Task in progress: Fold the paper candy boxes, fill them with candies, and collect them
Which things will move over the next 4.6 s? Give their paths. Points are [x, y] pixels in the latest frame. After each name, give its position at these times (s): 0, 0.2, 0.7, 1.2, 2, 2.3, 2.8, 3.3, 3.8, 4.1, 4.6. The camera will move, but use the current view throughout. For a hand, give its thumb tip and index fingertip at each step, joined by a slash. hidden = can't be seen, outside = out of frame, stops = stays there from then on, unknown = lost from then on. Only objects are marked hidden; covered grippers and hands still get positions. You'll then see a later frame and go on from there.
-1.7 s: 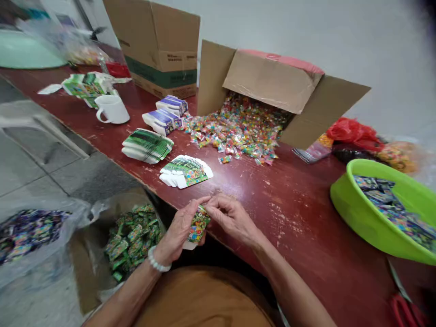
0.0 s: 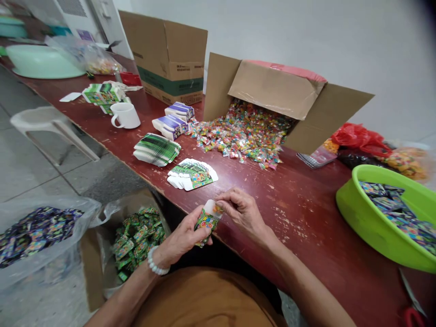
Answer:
green paper candy box: [206, 223] [209, 230] [206, 233] [203, 233] [202, 234] [195, 234] hidden hidden hidden hidden hidden
green paper candy box: [200, 177] [200, 177] [200, 177] [200, 177] [200, 177] [200, 177] [200, 177] [202, 178] [200, 220] [206, 224] [209, 219]
left hand: [216, 227]/[220, 214] [219, 232]/[222, 215] [210, 211]/[222, 218] [204, 204]/[218, 205] [203, 210]/[213, 204] [195, 209]/[203, 210] [172, 203]/[171, 188] [198, 188]/[194, 173] [205, 225]/[221, 221] [210, 234]/[222, 228] [214, 216]/[223, 231]
right hand: [219, 203]/[216, 204] [214, 210]/[216, 209] [215, 217]/[215, 207] [214, 220]/[210, 223] [206, 248]/[202, 214] [196, 246]/[192, 216] [210, 179]/[218, 170] [215, 175]/[218, 178] [211, 191]/[212, 193] [215, 193]/[214, 195] [216, 208]/[218, 198]

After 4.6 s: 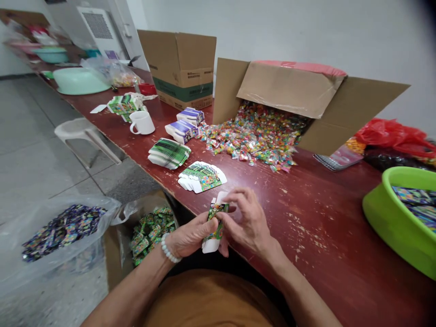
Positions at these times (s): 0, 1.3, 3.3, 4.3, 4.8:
green paper candy box: [215, 223] [218, 243] [218, 235] [220, 230] [206, 246]
left hand: [220, 220]/[229, 235] [227, 231]/[234, 258] [218, 206]/[233, 216] [222, 205]/[232, 204] [208, 233]/[205, 235]
right hand: [223, 212]/[224, 201] [228, 229]/[232, 232] [227, 215]/[224, 216] [228, 217]/[222, 219] [272, 157]/[285, 151]

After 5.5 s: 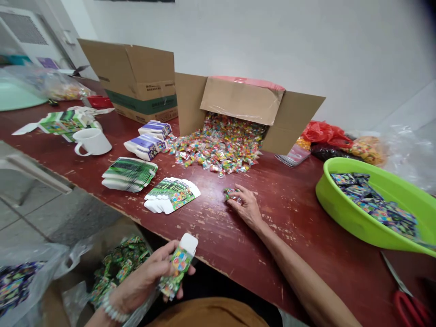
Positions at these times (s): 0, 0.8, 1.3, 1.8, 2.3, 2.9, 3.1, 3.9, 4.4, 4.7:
green paper candy box: [177, 268] [199, 266] [197, 258] [194, 264] [191, 267] [191, 265] [189, 255] hidden hidden hidden
green paper candy box: [181, 197] [181, 197] [181, 197] [181, 197] [181, 197] [181, 197] [181, 197] [181, 197] [178, 201] [179, 239]
wrapped candy: hidden [217, 241] [203, 239] hidden hidden hidden hidden hidden hidden hidden
left hand: [181, 265]/[191, 252] [207, 270]/[214, 251] [202, 243]/[212, 240] [196, 237]/[208, 247] [189, 230]/[206, 229] [193, 234]/[204, 223] [189, 227]/[199, 218] [125, 249]/[120, 237] [151, 222]/[148, 209] [170, 232]/[186, 226]
right hand: [229, 201]/[229, 196] [214, 231]/[215, 232] [219, 216]/[219, 213] [207, 237]/[207, 228] [202, 245]/[198, 252] [190, 270]/[195, 248] [189, 282]/[188, 232] [186, 197]/[200, 189] [196, 195]/[200, 197] [194, 212]/[198, 211]

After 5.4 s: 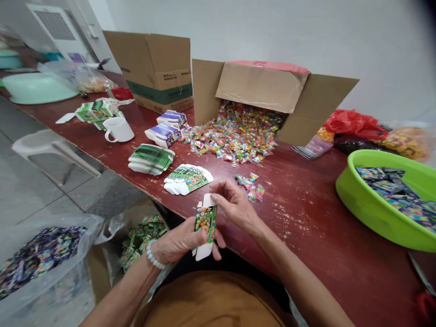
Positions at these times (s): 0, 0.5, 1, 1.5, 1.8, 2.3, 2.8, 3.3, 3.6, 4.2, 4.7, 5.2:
green paper candy box: [205, 226] [203, 223] [202, 238] [207, 222] [211, 218] [211, 229] [206, 232] [206, 236] [206, 232] [206, 231] [206, 219] [207, 211]
wrapped candy: [260, 192] [260, 192] [260, 192] [260, 192] [260, 192] [260, 192] [260, 192] [260, 192] [260, 192] [260, 192] [264, 192] [230, 205]
left hand: [209, 235]/[225, 237] [210, 233]/[217, 240] [214, 243]/[212, 254] [221, 222]/[221, 224] [213, 219]/[200, 200] [211, 216]/[206, 212] [209, 213]/[207, 216] [205, 209]/[216, 209] [203, 204]/[220, 204] [208, 207]/[217, 204] [214, 214]/[207, 198] [210, 213]/[203, 206]
right hand: [213, 195]/[212, 193] [208, 218]/[209, 214] [216, 235]/[212, 221] [216, 205]/[218, 216] [217, 204]/[218, 201] [215, 207]/[218, 212] [212, 212]/[218, 217] [213, 212]/[212, 214] [211, 211]/[211, 212] [215, 217]/[211, 215] [262, 192]/[266, 191] [230, 200]/[237, 202]

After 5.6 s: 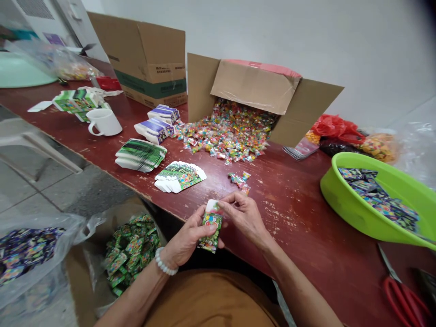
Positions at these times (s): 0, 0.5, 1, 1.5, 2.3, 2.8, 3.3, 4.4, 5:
green paper candy box: [211, 229] [206, 230] [203, 229] [200, 233] [158, 234] hidden hidden hidden hidden
green paper candy box: [189, 178] [189, 178] [189, 178] [189, 178] [189, 178] [189, 178] [184, 184] [201, 234] [199, 234]
left hand: [220, 229]/[221, 212] [209, 209]/[216, 216] [200, 200]/[216, 200] [203, 208]/[213, 200] [153, 218]/[159, 211] [124, 224]/[117, 221] [149, 211]/[144, 200] [197, 241]/[222, 235] [207, 238]/[218, 244]
right hand: [217, 205]/[220, 210] [212, 213]/[209, 209] [211, 212]/[210, 215] [206, 232]/[203, 217] [157, 246]/[157, 203] [192, 181]/[203, 175] [198, 182]/[202, 183] [208, 204]/[206, 199] [211, 227]/[209, 226]

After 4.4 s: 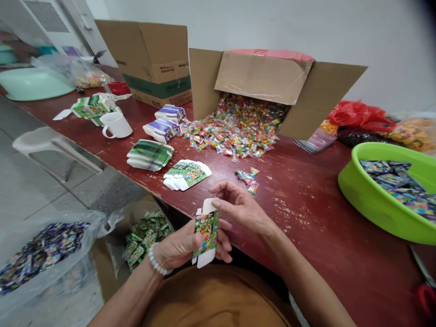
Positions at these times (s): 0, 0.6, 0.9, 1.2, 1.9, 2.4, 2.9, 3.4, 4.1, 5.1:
green paper candy box: [206, 233] [205, 232] [207, 231] [208, 222] [217, 220] [215, 225] [211, 223] [209, 221] [221, 234] [209, 225]
wrapped candy: [254, 172] [254, 172] [254, 172] [254, 172] [254, 172] [254, 172] [254, 172] [254, 172] [255, 171] [216, 209]
left hand: [201, 240]/[229, 233] [213, 237]/[225, 242] [224, 244]/[221, 246] [224, 221]/[224, 222] [215, 211]/[209, 205] [215, 209]/[208, 198] [208, 199]/[224, 206] [207, 200]/[221, 219] [224, 228]/[226, 222] [219, 227]/[220, 213]
right hand: [213, 203]/[212, 198] [218, 225]/[215, 224] [214, 228]/[215, 215] [215, 208]/[218, 211] [220, 202]/[220, 203] [220, 203]/[221, 204] [217, 205]/[217, 208] [215, 201]/[217, 205] [250, 172]/[249, 169] [220, 208]/[221, 209]

